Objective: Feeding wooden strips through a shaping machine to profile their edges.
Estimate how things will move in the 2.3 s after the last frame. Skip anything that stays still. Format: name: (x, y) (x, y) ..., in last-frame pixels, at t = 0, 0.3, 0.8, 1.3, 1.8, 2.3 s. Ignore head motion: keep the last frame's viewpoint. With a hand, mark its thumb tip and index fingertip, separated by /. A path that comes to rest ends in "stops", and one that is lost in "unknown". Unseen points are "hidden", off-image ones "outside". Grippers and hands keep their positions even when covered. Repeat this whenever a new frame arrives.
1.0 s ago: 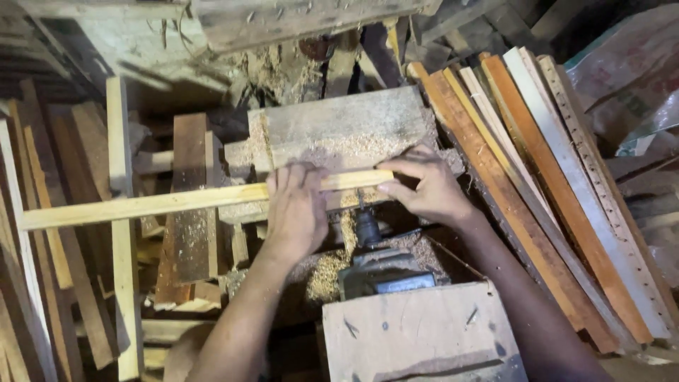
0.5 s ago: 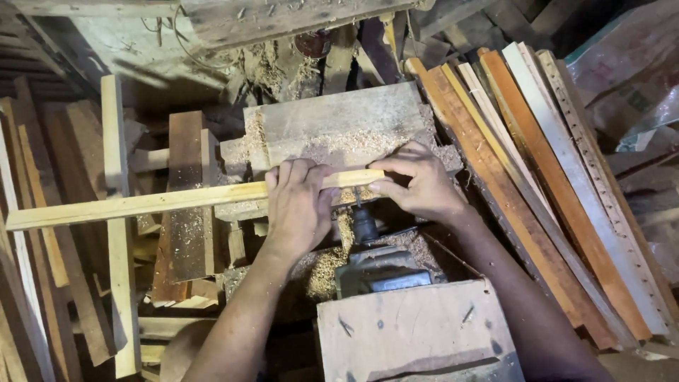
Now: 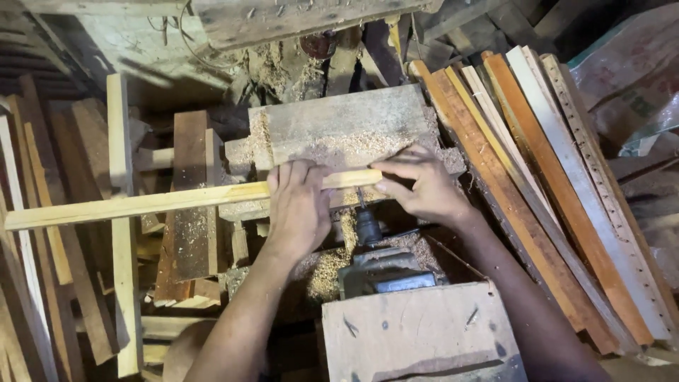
long pale yellow wooden strip: (193, 198) (183, 199) (184, 199) (189, 197) (261, 197) (560, 170)
left hand: (328, 192)/(328, 178) (341, 195)/(337, 179) (339, 193)/(335, 180) (337, 196)/(335, 185) (336, 207)/(348, 186) (576, 218)/(609, 219)
right hand: (377, 186)/(372, 170) (369, 189)/(368, 170) (372, 190)/(371, 172) (377, 185)/(374, 169) (417, 216)/(413, 196) (637, 306)/(648, 276)

